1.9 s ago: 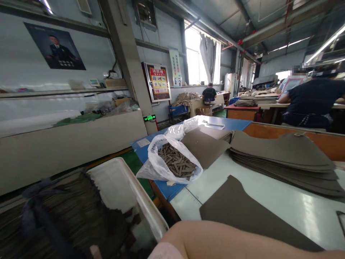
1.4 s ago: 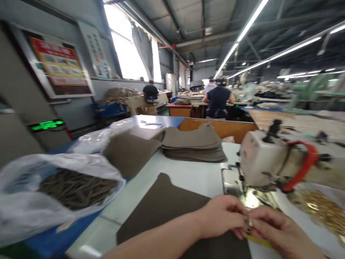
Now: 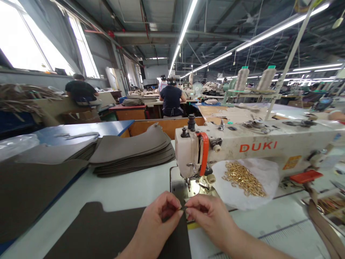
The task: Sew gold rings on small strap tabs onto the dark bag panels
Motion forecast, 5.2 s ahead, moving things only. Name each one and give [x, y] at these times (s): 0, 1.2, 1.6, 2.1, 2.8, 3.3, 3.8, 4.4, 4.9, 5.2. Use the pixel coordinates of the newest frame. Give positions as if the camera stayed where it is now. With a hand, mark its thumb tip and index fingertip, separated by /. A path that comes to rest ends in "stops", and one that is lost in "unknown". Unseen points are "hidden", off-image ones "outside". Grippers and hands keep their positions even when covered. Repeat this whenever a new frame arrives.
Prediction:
dark bag panel: [119, 234] [119, 234] [122, 241] [123, 241] [121, 242] [121, 240] [121, 240] [122, 240] [121, 242] [120, 243]
small dark strap tab: [183, 207] [188, 206] [189, 206] [189, 207] [190, 205] stops
left hand: [181, 212]/[179, 211] [184, 206]/[187, 215] [183, 207]/[186, 215] [184, 205]/[187, 214] [185, 205]/[188, 213] [182, 206]/[186, 212] [183, 205]/[187, 212] [185, 203]/[187, 211] [184, 204]/[188, 210] [185, 206]/[190, 211]
right hand: [187, 212]/[185, 216] [190, 205]/[188, 210] [196, 214]/[193, 218] [195, 212]/[195, 217] [208, 241]/[202, 234] [193, 236]/[193, 237] [194, 238]/[192, 239] [195, 233]/[190, 228] [194, 227]/[189, 223] [193, 226]/[191, 224]

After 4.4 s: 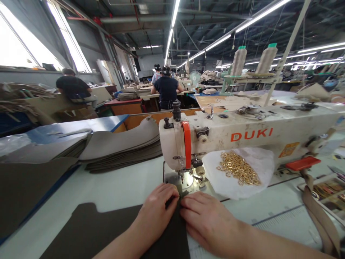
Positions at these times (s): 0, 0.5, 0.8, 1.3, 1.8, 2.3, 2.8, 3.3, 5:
dark bag panel: [118, 232] [114, 235] [113, 237] [126, 213] [131, 204] [126, 213] [130, 207] [130, 202] [106, 110]
small dark strap tab: [181, 195] [180, 196] [179, 196] [181, 182] [182, 179] [182, 181] [181, 181] [180, 179] hidden
left hand: [176, 197]/[178, 204] [175, 197]/[179, 202] [174, 200]/[181, 203] [179, 184]/[184, 188] [181, 178]/[184, 182] [178, 182]/[183, 183] [172, 190]/[183, 184] [173, 187]/[183, 182] [99, 130]/[108, 122]
right hand: [184, 225]/[181, 220] [184, 219]/[180, 215] [184, 218]/[182, 216] [187, 199]/[186, 199] [188, 194]/[186, 193] [188, 199]/[184, 198] [187, 202]/[183, 201] [185, 198]/[183, 198] [177, 222]/[170, 217]

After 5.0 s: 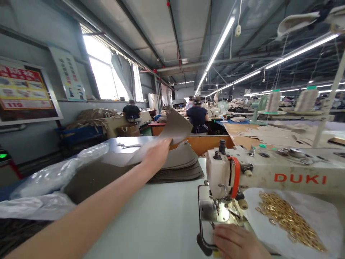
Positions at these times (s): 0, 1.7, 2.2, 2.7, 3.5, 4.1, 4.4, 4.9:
dark bag panel: [168, 135] [167, 157] stops
dark bag panel: [94, 180] hidden hidden [158, 257] [166, 222] stops
small dark strap tab: hidden hidden hidden [67, 249] [209, 216] [207, 210] [206, 213] [210, 223]
small gold ring: hidden hidden hidden hidden hidden hidden [256, 203] [221, 222]
left hand: [165, 149]/[169, 144] outside [39, 251]/[54, 244] [61, 256]/[70, 243] [210, 221]/[208, 214] [210, 215]/[206, 210] [209, 218]/[207, 215] [213, 228]/[208, 223]

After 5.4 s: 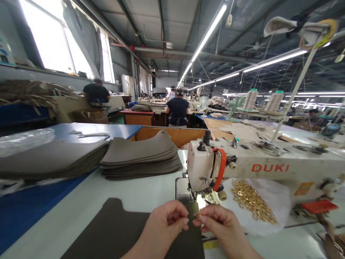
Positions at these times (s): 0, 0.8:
small gold ring: [196, 216] [190, 223]
left hand: [186, 222]/[186, 221] [193, 227]/[186, 223]

